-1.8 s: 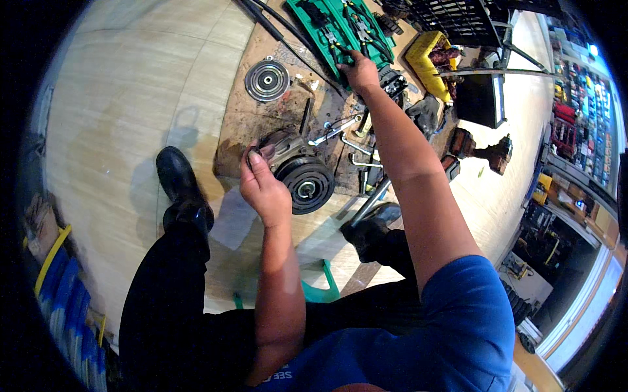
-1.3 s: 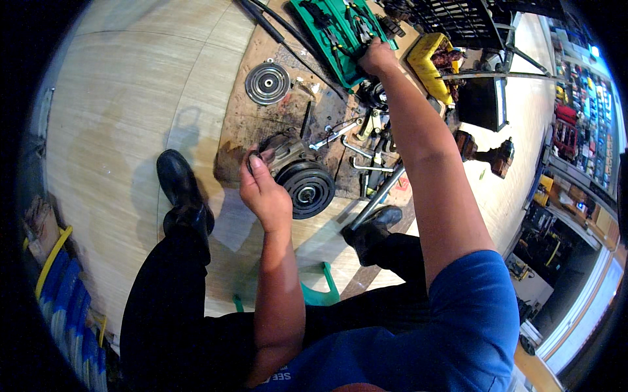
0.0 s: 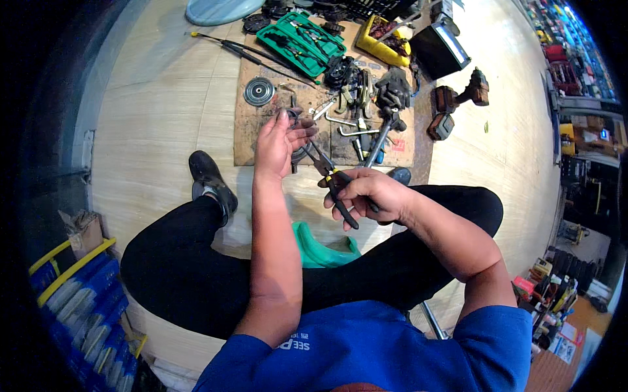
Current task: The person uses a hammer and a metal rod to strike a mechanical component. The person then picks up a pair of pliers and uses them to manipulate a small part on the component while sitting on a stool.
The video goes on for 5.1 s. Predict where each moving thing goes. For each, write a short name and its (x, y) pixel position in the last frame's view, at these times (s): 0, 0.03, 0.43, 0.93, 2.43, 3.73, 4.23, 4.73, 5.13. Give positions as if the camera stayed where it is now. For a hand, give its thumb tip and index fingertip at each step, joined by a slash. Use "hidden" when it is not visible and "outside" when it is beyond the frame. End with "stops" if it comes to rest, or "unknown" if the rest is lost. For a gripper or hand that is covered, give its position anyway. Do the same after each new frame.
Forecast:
black and yellow snap ring pliers: (329, 172) (331, 173) (350, 171) (355, 170) (352, 170) (350, 169) stops
small dark snap ring: (291, 117) (293, 117) (314, 123) (320, 121) stops
left hand: (280, 111)/(297, 112) (283, 112)/(299, 112) (307, 117)/(323, 117) (317, 115)/(330, 114) stops
right hand: (342, 196)/(327, 191) (344, 194)/(329, 190) (359, 191)/(344, 188) (362, 192)/(343, 184) (366, 181)/(334, 187) (354, 182)/(337, 186) (350, 183)/(334, 187) (353, 176)/(336, 185) (349, 187)/(334, 185)

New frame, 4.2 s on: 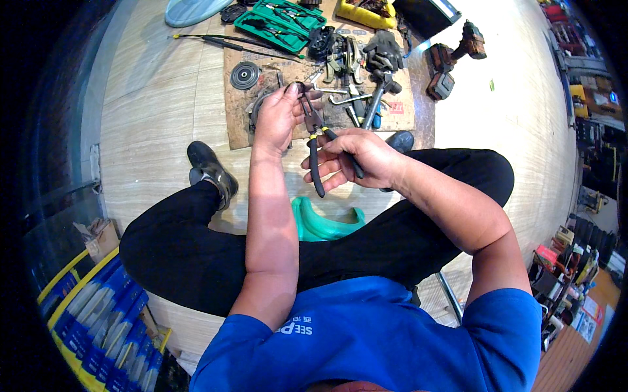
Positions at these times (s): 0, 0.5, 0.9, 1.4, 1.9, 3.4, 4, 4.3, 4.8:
left hand: (291, 85)/(308, 87) (288, 85)/(305, 85) (291, 83)/(308, 83) (293, 85)/(308, 84) (290, 83)/(306, 83) (282, 79)/(297, 79) stops
right hand: (324, 144)/(311, 150) (324, 135)/(311, 148) (324, 148)/(311, 149) (319, 148)/(315, 154) (313, 149)/(308, 156) (313, 152)/(315, 163) (310, 153)/(309, 158) stops

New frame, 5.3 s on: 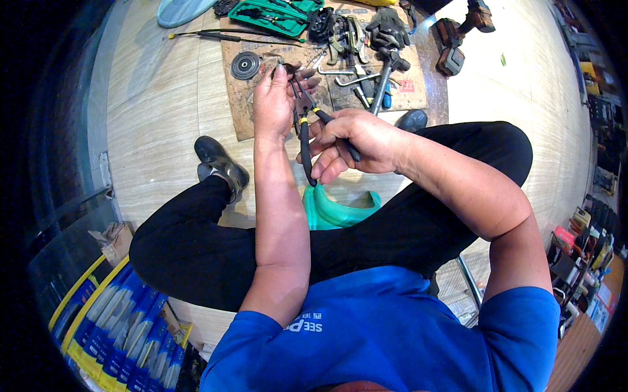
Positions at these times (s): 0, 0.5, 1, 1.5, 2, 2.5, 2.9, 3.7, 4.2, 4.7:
small dark snap ring: (286, 72) (285, 72) (289, 73) (291, 84) (289, 99) (276, 101) (274, 102) (268, 105) (276, 101) (274, 102)
left hand: (277, 66)/(297, 65) (277, 67)/(297, 66) (281, 67)/(300, 67) (282, 83)/(291, 79) (256, 91)/(255, 93) (290, 103)/(269, 93) (282, 106)/(267, 92) (282, 105)/(264, 91) stops
right hand: (317, 138)/(314, 140) (315, 131)/(310, 142) (318, 126)/(311, 141) (321, 132)/(314, 149) (317, 122)/(334, 130) (295, 113)/(315, 112) (296, 105)/(319, 106) (287, 111)/(308, 113) (290, 101)/(311, 104) (281, 113)/(305, 109)

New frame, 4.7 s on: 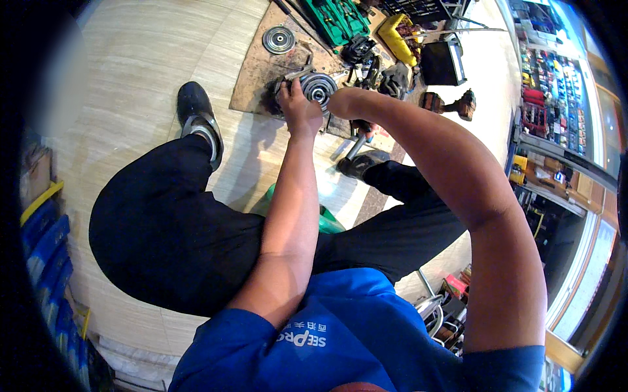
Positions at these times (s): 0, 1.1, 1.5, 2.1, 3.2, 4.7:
right hand: (324, 109)/(340, 117) (337, 106)/(354, 114) (338, 100)/(354, 105) (332, 102)/(349, 108) (334, 102)/(349, 107) (343, 102)/(353, 113)

